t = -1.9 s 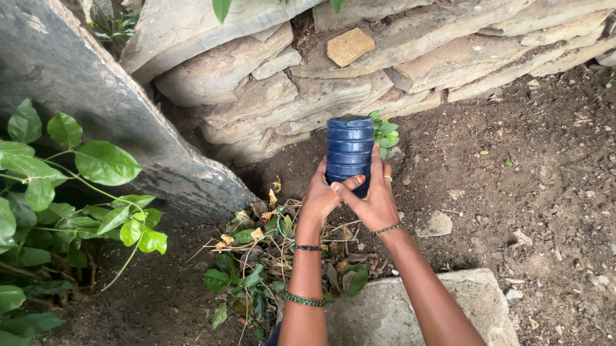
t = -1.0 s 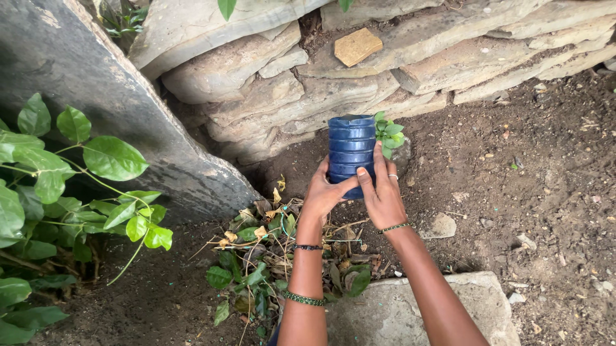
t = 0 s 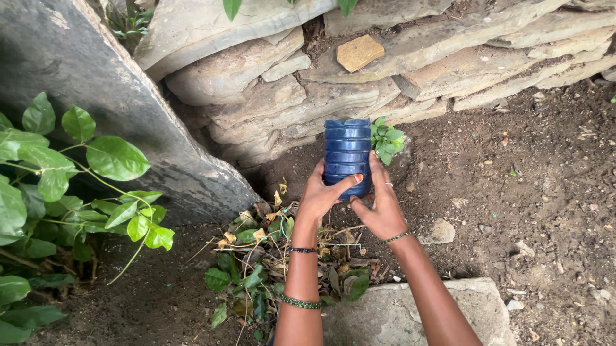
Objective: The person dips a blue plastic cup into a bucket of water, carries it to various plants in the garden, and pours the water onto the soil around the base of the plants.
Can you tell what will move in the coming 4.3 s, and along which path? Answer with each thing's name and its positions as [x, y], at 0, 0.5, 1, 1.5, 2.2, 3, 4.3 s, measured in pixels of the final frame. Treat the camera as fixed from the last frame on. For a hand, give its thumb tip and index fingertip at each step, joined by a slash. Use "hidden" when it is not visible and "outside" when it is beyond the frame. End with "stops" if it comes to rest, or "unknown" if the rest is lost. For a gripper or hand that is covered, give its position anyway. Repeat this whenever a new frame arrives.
blue ribbed plastic cup: [347, 158] [349, 158] [350, 155] [349, 155] [348, 149] [349, 144] [356, 166]
left hand: [358, 179]/[341, 160] [359, 179]/[341, 159] [360, 177]/[343, 155] [361, 178]/[341, 153] [367, 177]/[333, 151] [370, 172]/[332, 144] [373, 192]/[340, 166]
right hand: [353, 201]/[375, 151] [354, 200]/[377, 150] [355, 198]/[378, 148] [356, 198]/[376, 148] [369, 198]/[376, 148] [443, 175]/[443, 171] [453, 167]/[466, 158]

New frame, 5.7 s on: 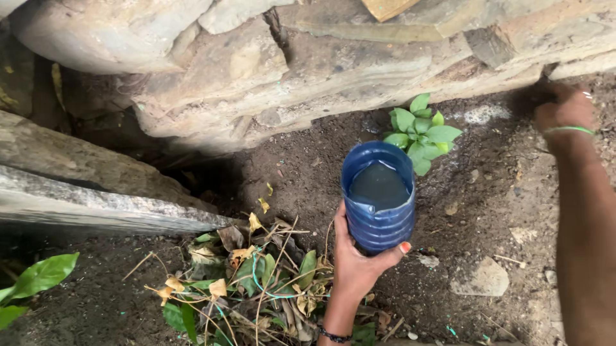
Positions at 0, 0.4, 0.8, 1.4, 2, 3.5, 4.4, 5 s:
right hand: [550, 106]/[546, 89] [497, 122]/[485, 109] [534, 122]/[539, 109] [470, 117]/[495, 95] [470, 145]/[489, 114] [473, 117]/[483, 99] [473, 127]/[497, 103] [444, 140]/[463, 111]

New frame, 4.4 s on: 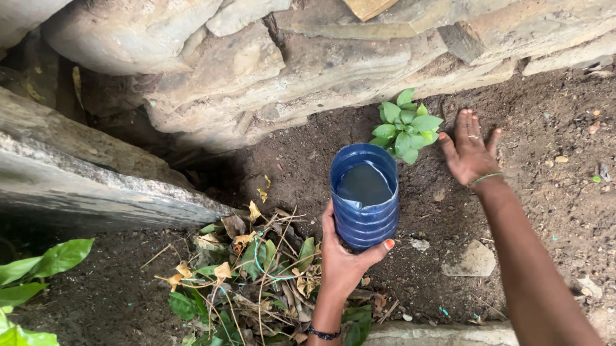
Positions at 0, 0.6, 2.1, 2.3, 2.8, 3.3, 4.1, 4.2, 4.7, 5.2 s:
blue ribbed plastic cup: [365, 197] [359, 194] [376, 187] [364, 183] [357, 179] [358, 177] [386, 165] [401, 167] [411, 150] [408, 122]
left hand: [391, 243]/[341, 196] [389, 238]/[336, 191] [393, 244]/[336, 183] [387, 239]/[329, 176] [382, 232]/[328, 175] [381, 225]/[335, 174] [407, 227]/[361, 157] [399, 229]/[365, 159] [355, 134]/[359, 135] [349, 104]/[355, 107]
right hand: [447, 132]/[469, 109] [421, 145]/[437, 117] [396, 100]/[389, 99] [387, 96]/[379, 93] [417, 122]/[405, 128] [407, 168]/[405, 165] [375, 209]/[402, 129] [385, 209]/[418, 131] [402, 206]/[439, 111] [391, 186]/[452, 76]

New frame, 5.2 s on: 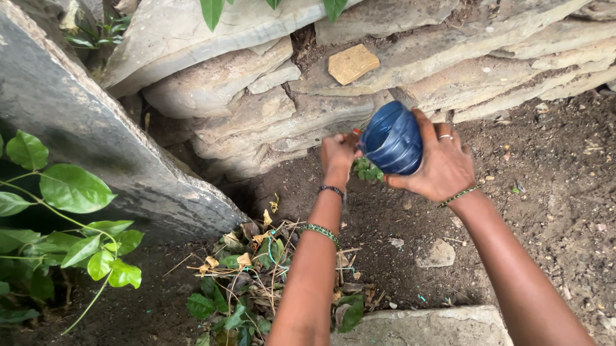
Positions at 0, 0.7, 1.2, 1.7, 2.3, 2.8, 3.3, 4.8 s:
blue ribbed plastic cup: [393, 140] [427, 162] [417, 173] [377, 173] [344, 172] [343, 165] [334, 162] [329, 164]
left hand: [354, 139]/[360, 141] [349, 201]/[356, 191] [417, 212]/[406, 199] [397, 210]/[361, 184] [353, 206]/[322, 181] [350, 200]/[320, 174] [340, 198]/[308, 167] [334, 201]/[305, 168]
right hand: [386, 187]/[419, 109] [414, 200]/[448, 137] [404, 197]/[441, 143] [359, 184]/[404, 148] [337, 193]/[375, 158] [340, 188]/[372, 155] [328, 191]/[365, 151] [331, 196]/[358, 154]

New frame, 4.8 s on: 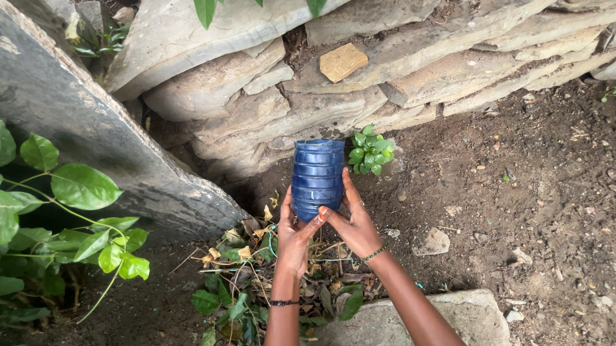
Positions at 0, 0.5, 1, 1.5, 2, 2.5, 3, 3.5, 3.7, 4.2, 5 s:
left hand: [324, 217]/[294, 186] [324, 219]/[293, 187] [323, 220]/[292, 189] [324, 220]/[292, 191] [322, 219]/[292, 190] [318, 217]/[284, 187] stops

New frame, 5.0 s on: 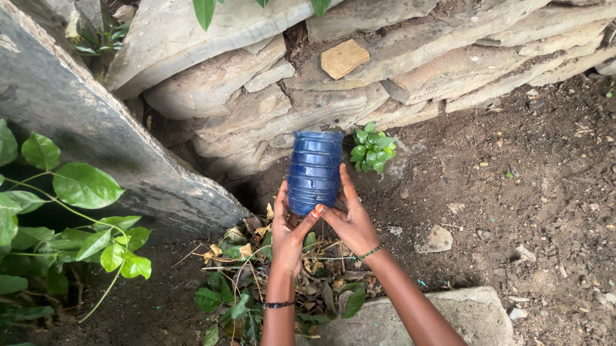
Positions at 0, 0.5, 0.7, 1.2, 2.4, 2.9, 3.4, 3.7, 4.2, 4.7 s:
left hand: [319, 212]/[286, 182] [320, 213]/[287, 183] [319, 212]/[287, 183] [316, 210]/[283, 180] [307, 209]/[282, 183] [305, 206]/[281, 180] [303, 202]/[279, 177] [304, 200]/[279, 175] [306, 199]/[280, 174] [308, 196]/[278, 171]
right hand: [318, 208]/[344, 165] [319, 210]/[345, 166] [319, 210]/[345, 167] [318, 207]/[343, 166] [330, 192]/[339, 173] [329, 191]/[341, 172] [328, 191]/[339, 174] [330, 189]/[338, 173] [332, 187]/[335, 173] [334, 184]/[331, 172]

